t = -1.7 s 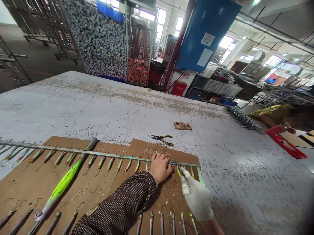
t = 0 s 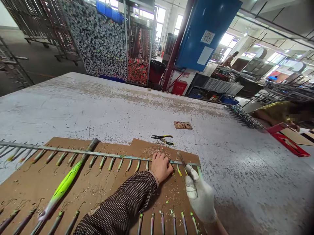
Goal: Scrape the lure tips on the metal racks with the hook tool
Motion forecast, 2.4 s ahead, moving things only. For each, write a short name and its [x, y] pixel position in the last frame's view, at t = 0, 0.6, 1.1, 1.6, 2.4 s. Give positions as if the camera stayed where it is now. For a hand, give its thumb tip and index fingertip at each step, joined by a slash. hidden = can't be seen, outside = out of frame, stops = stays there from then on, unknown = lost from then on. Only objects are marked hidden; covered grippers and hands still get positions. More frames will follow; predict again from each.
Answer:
metal pliers-like scraping tool: [184, 163] [185, 166] [185, 165] [185, 164] [178, 168]

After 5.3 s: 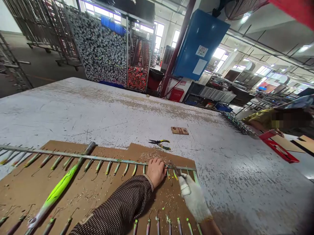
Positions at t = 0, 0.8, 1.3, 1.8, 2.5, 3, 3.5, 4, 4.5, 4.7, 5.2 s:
metal pliers-like scraping tool: hidden [183, 164] [174, 171] [173, 170] [174, 172] [181, 166] [173, 169] [178, 164] [173, 168] [177, 168] [172, 169]

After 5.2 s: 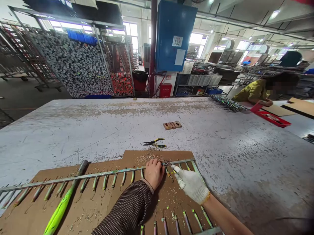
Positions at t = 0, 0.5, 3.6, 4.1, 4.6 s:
metal pliers-like scraping tool: [169, 166] [174, 159] hidden hidden [209, 183]

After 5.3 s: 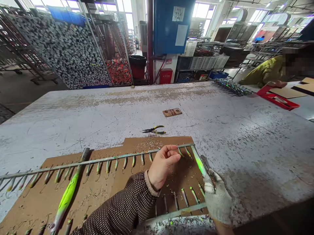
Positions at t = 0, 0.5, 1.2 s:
metal pliers-like scraping tool: [206, 166] [208, 176] [200, 171]
left hand: [182, 156]/[177, 151] [160, 164]/[159, 167] [158, 158]/[163, 154]
right hand: [208, 176]/[211, 172] [206, 176]/[206, 170] [207, 179]/[204, 173]

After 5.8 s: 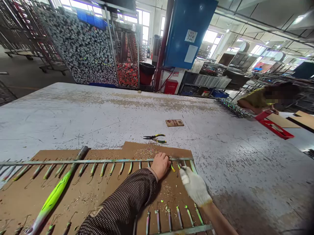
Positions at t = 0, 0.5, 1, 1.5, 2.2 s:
metal pliers-like scraping tool: [180, 166] [178, 166] [178, 167] [183, 160] hidden
right hand: [183, 171]/[182, 172] [182, 175]/[181, 167] [184, 173]/[182, 164] [187, 173]/[183, 164] unknown

